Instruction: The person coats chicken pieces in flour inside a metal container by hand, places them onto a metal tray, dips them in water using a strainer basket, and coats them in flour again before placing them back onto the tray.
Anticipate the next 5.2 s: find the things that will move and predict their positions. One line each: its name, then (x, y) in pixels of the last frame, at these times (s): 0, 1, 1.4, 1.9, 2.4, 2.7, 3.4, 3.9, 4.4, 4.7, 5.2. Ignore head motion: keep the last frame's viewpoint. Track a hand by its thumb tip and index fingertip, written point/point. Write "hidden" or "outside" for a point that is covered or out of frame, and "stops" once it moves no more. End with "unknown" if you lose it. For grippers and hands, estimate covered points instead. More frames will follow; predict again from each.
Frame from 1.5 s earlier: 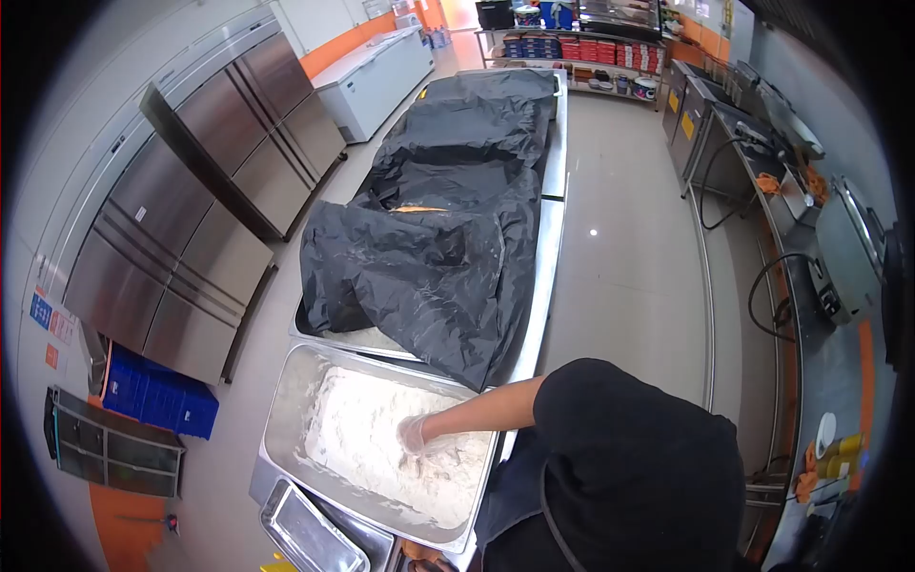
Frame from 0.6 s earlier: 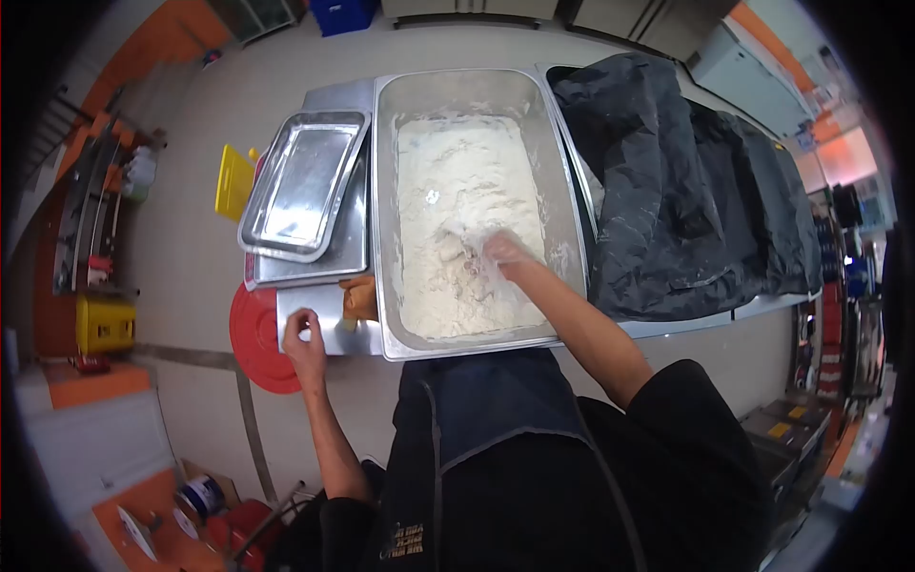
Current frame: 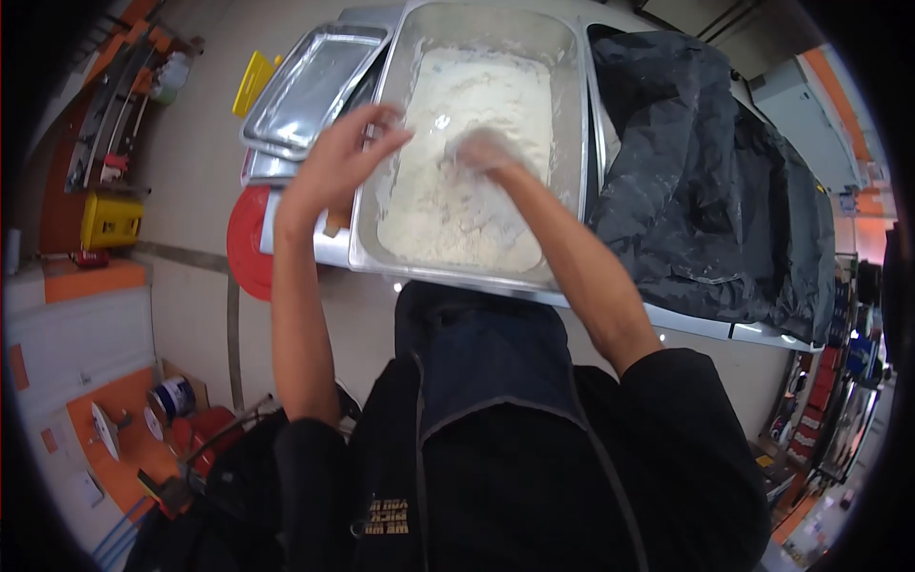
pair of floured chicken wings: (457, 162) (430, 81) (300, 63) (324, 106) (327, 117) stops
floured chicken piece: hidden hidden hidden hidden (503, 164) (468, 197) (464, 173) (473, 173) (451, 171) (468, 173) (413, 144)
left hand: (398, 126)/(389, 113) (289, 132)/(282, 121) (299, 165)/(296, 155) (319, 167)/(315, 157) (309, 171)/(306, 166) (319, 166)/(318, 160) (308, 169)/(306, 164) (301, 171)/(300, 165) (307, 158)/(305, 152) (348, 111)/(349, 105) (494, 129)/(519, 81)
right hand: (454, 152)/(459, 155) (401, 64)/(432, 78) (275, 53)/(299, 52) (310, 97)/(320, 92) (497, 156)/(506, 148) (460, 199)/(468, 196) (446, 174)/(457, 181) (464, 167)/(472, 168) (442, 170)/(451, 168) (459, 171)/(469, 174) (460, 143)/(474, 149)

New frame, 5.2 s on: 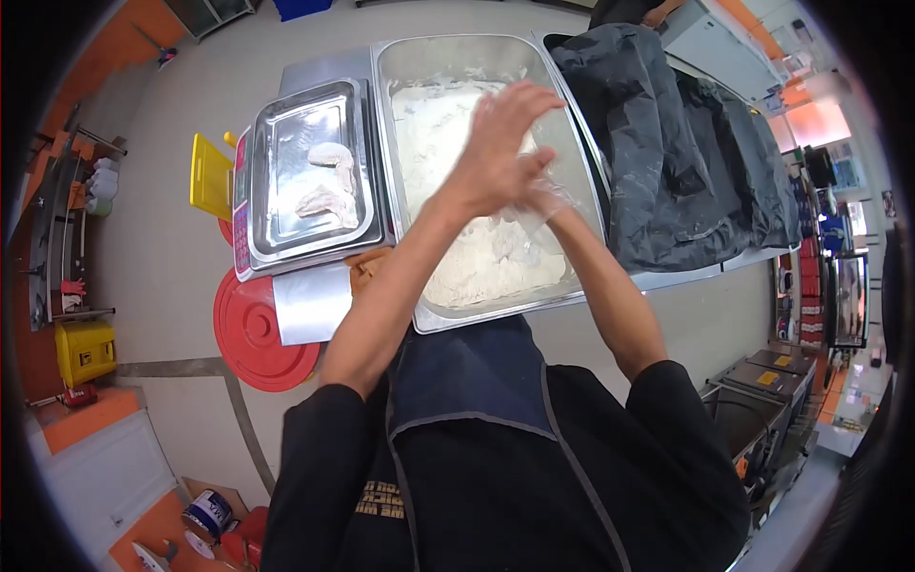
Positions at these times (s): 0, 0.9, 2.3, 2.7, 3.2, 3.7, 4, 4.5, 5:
floured chicken piece: (422, 193) (299, 168) (300, 190) stops
floured chicken piece: hidden hidden (467, 258) (520, 225) (444, 271) (481, 217) (488, 217) (470, 228) (448, 224)
left hand: (564, 174)/(565, 123) (208, 312)/(213, 304) (289, 334)/(293, 331) (297, 310)/(302, 307) (312, 283)/(316, 280) (302, 277)/(308, 273) (303, 276)/(308, 274) (309, 286)/(313, 283) (310, 292)/(314, 289)
right hand: (484, 183)/(495, 185) (281, 168)/(287, 166) (465, 270)/(473, 257) (525, 229)/(525, 224) (441, 283)/(438, 272) (482, 226)/(474, 212) (484, 222)/(486, 216) (464, 243)/(457, 220) (450, 222)/(455, 215)

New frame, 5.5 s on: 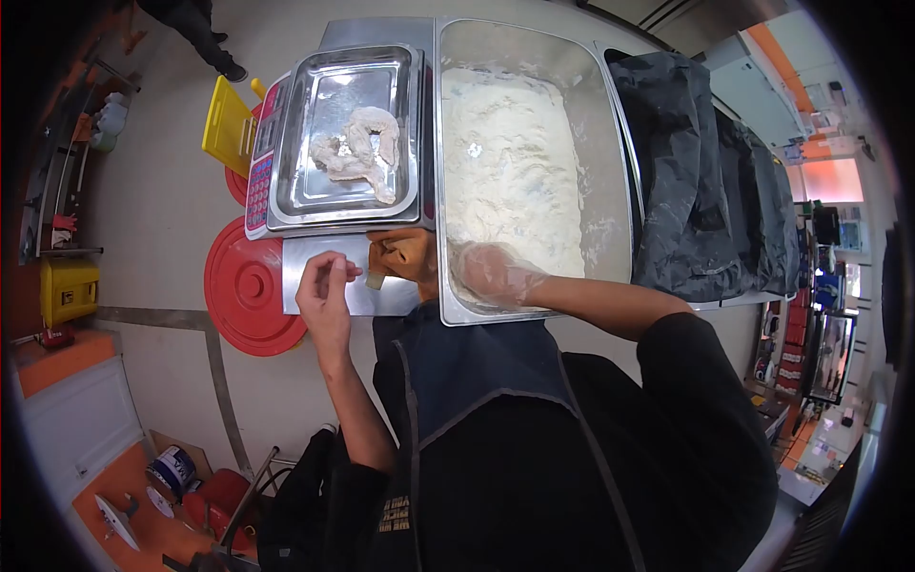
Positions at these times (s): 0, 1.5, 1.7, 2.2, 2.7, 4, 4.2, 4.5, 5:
floured chicken piece: (463, 269) (384, 116) (337, 149) stops
floured chicken piece: hidden hidden hidden hidden (478, 237) (506, 220) (503, 219) (520, 171) (490, 231)
left hand: (339, 259)/(343, 256) (224, 217)/(250, 195) (217, 252)/(234, 234) (267, 293)/(275, 287) (294, 271)/(302, 266) (310, 261)/(316, 257) (313, 259)/(319, 254) (309, 259)/(316, 255) (317, 257)/(322, 254)
right hand: (470, 271)/(467, 264) (378, 117)/(381, 117) (358, 128)/(351, 118) (495, 278)/(500, 261) (479, 247)/(481, 232) (518, 238)/(534, 226) (516, 237)/(529, 226) (549, 172)/(552, 167) (505, 239)/(508, 231)

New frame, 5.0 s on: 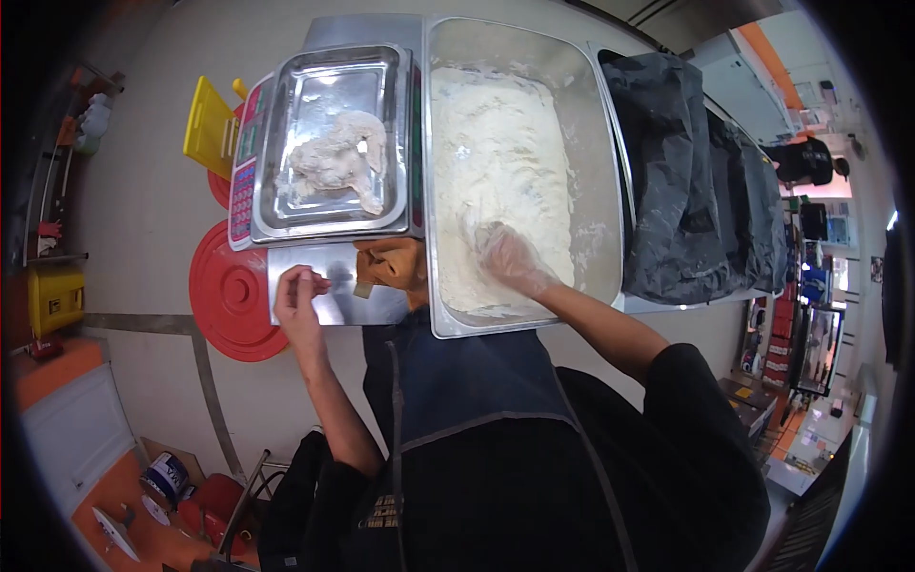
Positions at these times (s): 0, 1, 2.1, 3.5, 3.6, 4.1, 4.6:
floured chicken piece: (479, 236) (461, 251) (473, 232) hidden hidden (515, 82) (764, 272)
left hand: (304, 272)/(310, 268) (318, 257)/(323, 254) (340, 251)/(341, 236) (640, 172)/(642, 134) (626, 185)/(626, 159) (277, 195)/(279, 208) (276, 209)/(260, 213)
right hand: (494, 244)/(497, 236) (458, 271)/(470, 263) (474, 233)/(469, 246) (517, 197)/(526, 194) (522, 194)/(531, 192) (515, 82)/(538, 101) (363, 109)/(372, 101)

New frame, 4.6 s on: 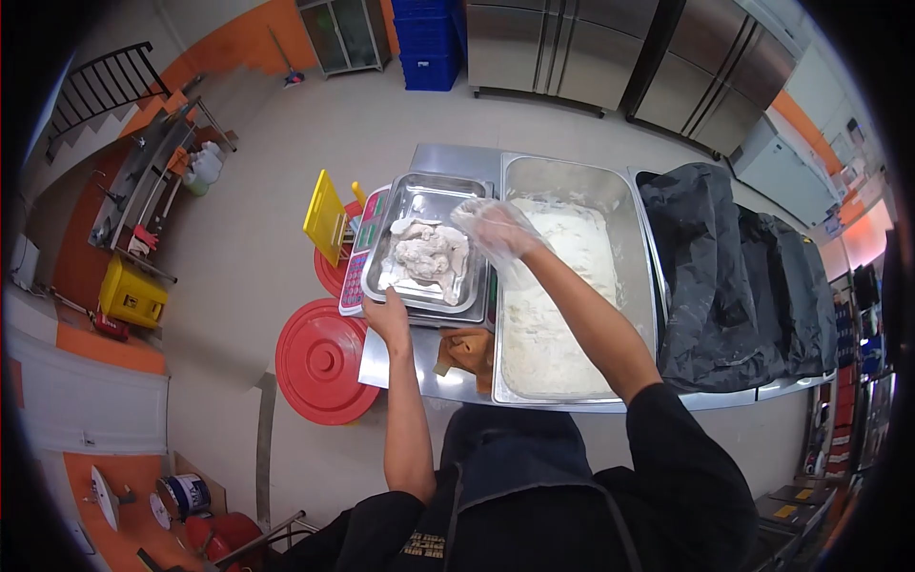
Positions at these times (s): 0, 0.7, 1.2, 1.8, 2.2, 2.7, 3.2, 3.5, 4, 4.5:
shallow metal tray: (427, 242) (614, 423) (752, 463) (814, 425) (822, 377) (819, 369) stops
black plastic sheet: (789, 302) (789, 302) (789, 302) (789, 302) (789, 302) (789, 302) (810, 313) (825, 321) (841, 329) (839, 324)
left hand: (387, 286)/(373, 287) (611, 450)/(599, 422) (757, 458)/(760, 441) (821, 414)/(822, 407) (826, 385)/(823, 375) (840, 371)/(841, 363) (844, 338)/(842, 338) (845, 343)/(847, 342) (837, 340)/(837, 334) (844, 316)/(842, 311)
right hand: (458, 226)/(464, 222) (732, 504)/(724, 497) (784, 495)/(782, 495) (798, 499)/(797, 498) (835, 433)/(834, 433) (837, 398)/(835, 398) (834, 376)/(832, 378) (836, 375)/(834, 376) stops

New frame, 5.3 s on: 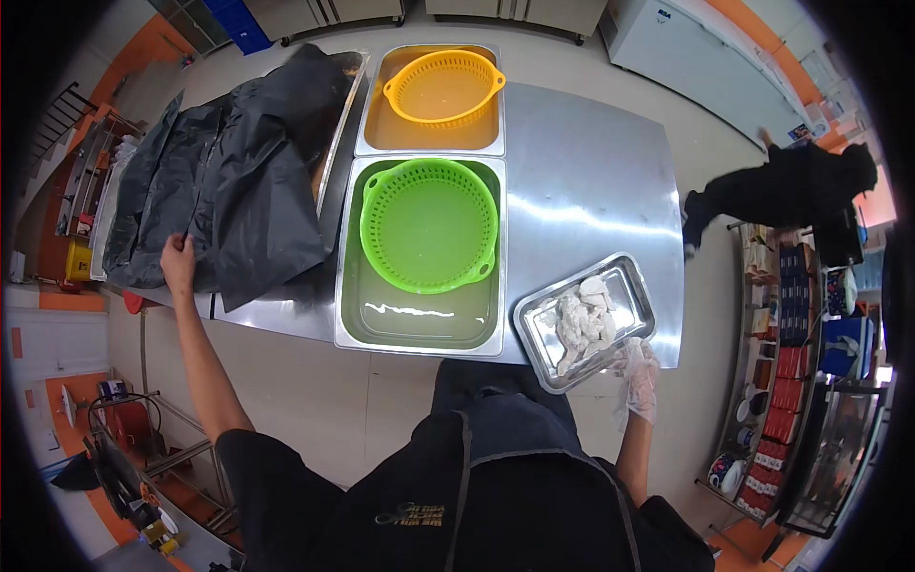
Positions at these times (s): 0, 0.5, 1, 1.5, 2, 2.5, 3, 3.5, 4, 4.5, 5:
shallow metal tray: (583, 322) (583, 322) (585, 318) (594, 301) (366, 229) (336, 208) (355, 207) (345, 199) (575, 229) (604, 286) (600, 277)
black plastic sheet: (250, 186) (198, 210) stops
left hand: (189, 235)/(183, 237) (493, 290)/(485, 282) (544, 336)/(531, 336) (529, 319)/(510, 300) (281, 283)/(270, 258) (265, 244)/(243, 219) (289, 237)/(273, 197) (265, 222)/(244, 185) (513, 260)/(492, 239) (570, 293)/(560, 286) (393, 185)/(382, 172)
right hand: (632, 341)/(625, 343) (633, 346)/(628, 349) (658, 352)/(652, 358) (678, 344)/(672, 350) (632, 322)/(628, 324) (624, 329)/(618, 331) (651, 346)/(645, 350) (659, 355)/(654, 358) (722, 345)/(716, 342) (719, 306)/(714, 299) (653, 259)/(649, 255)

